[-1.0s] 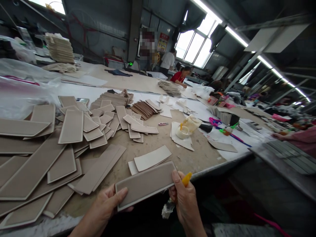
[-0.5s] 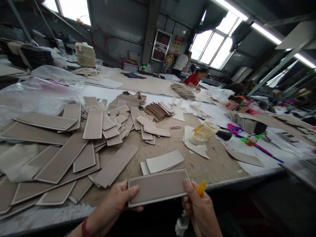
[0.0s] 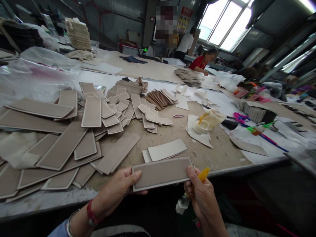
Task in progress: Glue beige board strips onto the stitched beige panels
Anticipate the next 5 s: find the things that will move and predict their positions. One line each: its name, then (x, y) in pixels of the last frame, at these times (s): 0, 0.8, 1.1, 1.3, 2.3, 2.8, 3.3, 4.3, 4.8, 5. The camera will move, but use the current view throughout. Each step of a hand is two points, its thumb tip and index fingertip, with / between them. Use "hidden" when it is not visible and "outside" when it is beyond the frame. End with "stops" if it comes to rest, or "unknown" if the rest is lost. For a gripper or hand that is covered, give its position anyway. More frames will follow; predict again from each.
yellow-handled glue brush: (193, 189) (203, 175) (202, 175) (204, 183) (211, 167) (214, 159) (189, 171) (192, 167) (203, 172) (183, 174)
stitched beige panel: (162, 173) (148, 123) stops
pale beige board strip: (167, 149) (167, 149) (170, 149) (168, 145) hidden hidden (159, 169) stops
left hand: (144, 172)/(150, 171) (154, 157)/(151, 143) (157, 161)/(155, 148) (157, 155)/(155, 144) unknown
right hand: (189, 168)/(190, 177) (206, 157)/(200, 160) (205, 157)/(199, 159) (207, 163)/(201, 166) unknown

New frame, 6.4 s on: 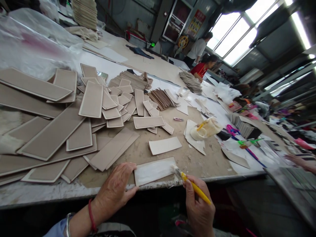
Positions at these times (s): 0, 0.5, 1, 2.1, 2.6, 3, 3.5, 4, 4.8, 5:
yellow-handled glue brush: (190, 184) (200, 187) (196, 172) (171, 165) (170, 177) (168, 173) stops
stitched beige panel: (113, 149) (113, 149) (113, 149) (148, 165) (152, 174) stops
left hand: (133, 183)/(137, 169) (127, 184)/(133, 168) (124, 187)/(131, 169) (124, 186)/(130, 169) (125, 185)/(131, 170) (126, 184)/(132, 173) (128, 183)/(135, 173) stops
right hand: (189, 183)/(187, 179) (195, 185)/(193, 179) (185, 169)/(182, 164) (153, 172)/(150, 160) (155, 184)/(154, 173) (155, 180)/(152, 171) stops

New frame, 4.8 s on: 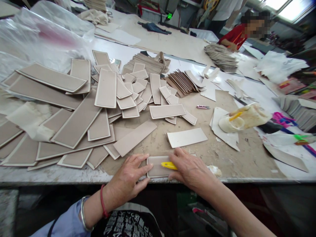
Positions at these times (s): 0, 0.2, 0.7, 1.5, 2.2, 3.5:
yellow-handled glue brush: (190, 169) (190, 168) (189, 167) (209, 198) (194, 197) (231, 191)
stitched beige panel: (171, 167) (171, 167) (170, 168) (173, 166) (173, 166) (166, 190)
left hand: (147, 176)/(153, 166) (147, 176)/(153, 166) (147, 177)/(157, 168) (148, 176)/(159, 168) (149, 176)/(158, 167) (175, 198)/(175, 184)
right hand: (172, 175)/(172, 164) (172, 175)/(173, 164) (171, 176)/(172, 164) (197, 182)/(191, 169) (185, 183)/(177, 167) (206, 173)/(205, 181)

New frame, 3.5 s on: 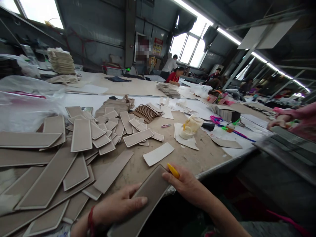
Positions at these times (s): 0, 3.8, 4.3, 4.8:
yellow-handled glue brush: (180, 178) (195, 125) (208, 143) (162, 179)
pale beige board strip: (159, 154) hidden (156, 178) (152, 181)
stitched beige panel: (144, 201) (129, 140) stops
right hand: (164, 172)/(167, 179) (194, 126)/(193, 127) (204, 140)/(205, 142) (163, 176)/(163, 174)

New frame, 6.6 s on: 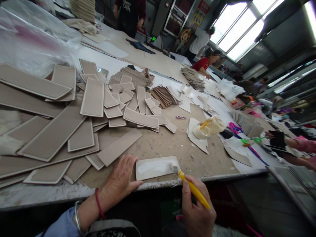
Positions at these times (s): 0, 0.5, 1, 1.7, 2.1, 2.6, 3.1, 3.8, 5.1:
yellow-handled glue brush: (190, 185) (193, 190) (145, 149) (178, 163) (176, 172) (176, 170) (175, 169) (175, 169) (183, 193)
stitched beige panel: (120, 147) (120, 147) (123, 149) (160, 162) (158, 170) (158, 170) (156, 170) (155, 171) (159, 169)
left hand: (138, 179)/(139, 162) (138, 178)/(139, 162) (137, 189)/(137, 166) (134, 186)/(136, 164) (136, 187)/(137, 166) (137, 192)/(136, 164) (133, 185)/(137, 175) (132, 185)/(137, 175) (134, 183)/(142, 174)
right hand: (186, 184)/(184, 178) (191, 189)/(190, 182) (134, 151)/(126, 141) (163, 169)/(162, 159) (163, 180)/(160, 169) (162, 176)/(158, 167) (161, 177)/(159, 168) (162, 175)/(159, 168) (171, 181)/(165, 170)

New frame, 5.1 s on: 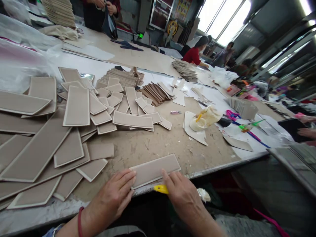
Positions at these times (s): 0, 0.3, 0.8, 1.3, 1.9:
yellow-handled glue brush: (182, 192) (174, 197) (186, 178) (188, 179) (183, 173)
right hand: (169, 181)/(162, 171) (164, 185)/(156, 172) (179, 167)/(175, 167) (179, 160)/(177, 162) (174, 162)/(175, 161)

